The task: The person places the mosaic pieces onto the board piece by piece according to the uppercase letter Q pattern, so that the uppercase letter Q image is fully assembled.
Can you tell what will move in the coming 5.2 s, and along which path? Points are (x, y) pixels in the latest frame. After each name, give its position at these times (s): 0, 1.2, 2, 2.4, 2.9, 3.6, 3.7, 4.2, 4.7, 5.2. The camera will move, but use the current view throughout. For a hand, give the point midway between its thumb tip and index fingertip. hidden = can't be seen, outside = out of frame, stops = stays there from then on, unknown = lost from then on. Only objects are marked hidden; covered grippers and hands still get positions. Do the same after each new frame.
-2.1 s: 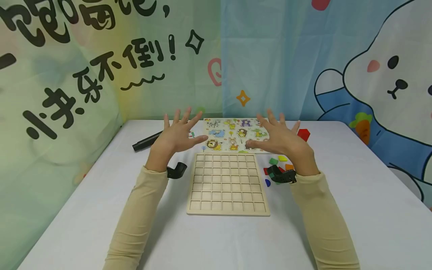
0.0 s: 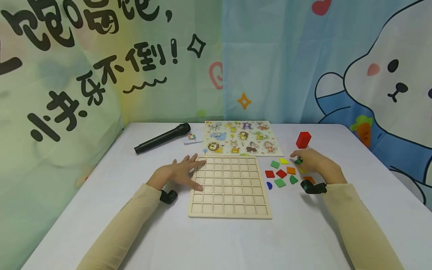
green quarter-circle mosaic piece: (298, 161) (295, 157) (284, 157) (275, 158) (264, 158) (250, 159) (246, 159) (226, 163) (220, 165) (218, 165)
right hand: (297, 162) (296, 161) (285, 160) (276, 160) (266, 161) (252, 162) (248, 162) (228, 166) (224, 168) (222, 170)

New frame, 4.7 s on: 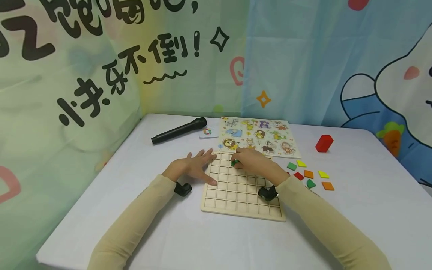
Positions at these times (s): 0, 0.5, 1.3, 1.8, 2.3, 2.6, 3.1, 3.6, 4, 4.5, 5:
right hand: (238, 166) (237, 167) (238, 164) (238, 164) (241, 166) (243, 167) (250, 164) (271, 158) (294, 150) (308, 164) (309, 174)

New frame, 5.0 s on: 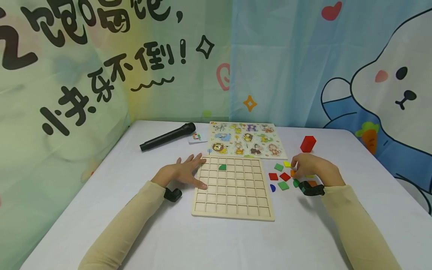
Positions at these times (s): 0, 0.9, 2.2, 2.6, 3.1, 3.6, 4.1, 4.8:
orange square mosaic piece: (294, 173) (293, 172) (286, 165) (285, 164) (282, 162) (276, 161) (266, 164) (256, 167)
right hand: (295, 173) (294, 174) (287, 169) (286, 168) (282, 165) (274, 165) (267, 168) (260, 169)

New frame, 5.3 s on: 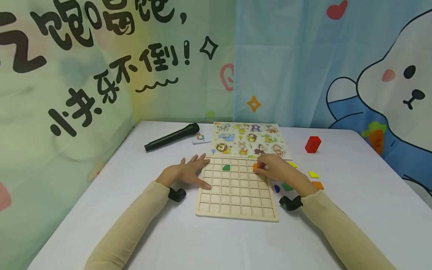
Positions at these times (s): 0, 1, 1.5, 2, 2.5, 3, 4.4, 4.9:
orange square mosaic piece: (257, 168) (237, 167) stops
right hand: (261, 170) (239, 169) (238, 168) (238, 167) (238, 167) (239, 169) (246, 175) (266, 173)

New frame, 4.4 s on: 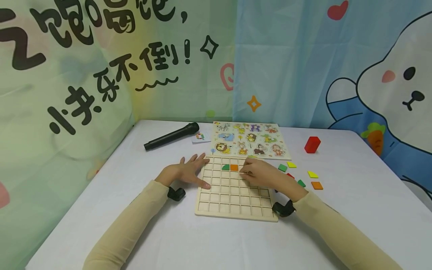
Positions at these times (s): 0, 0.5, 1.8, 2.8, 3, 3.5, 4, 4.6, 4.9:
right hand: (246, 174) (266, 173) (299, 186) (300, 180) stops

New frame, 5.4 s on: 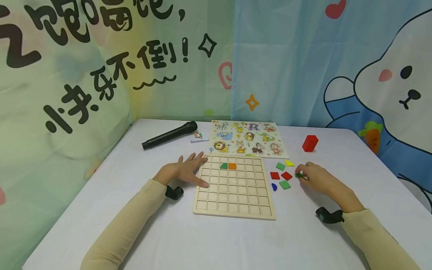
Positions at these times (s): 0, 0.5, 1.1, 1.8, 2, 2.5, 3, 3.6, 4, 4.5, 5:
green quarter-circle mosaic piece: (299, 175) (299, 175) (299, 175) (301, 172) (302, 172) (302, 174) (304, 175) (304, 171) (299, 170) (296, 166) (284, 165)
right hand: (300, 178) (299, 178) (298, 178) (300, 176) (300, 177) (299, 178) (300, 179) (299, 173) (297, 171) (294, 168) (284, 168)

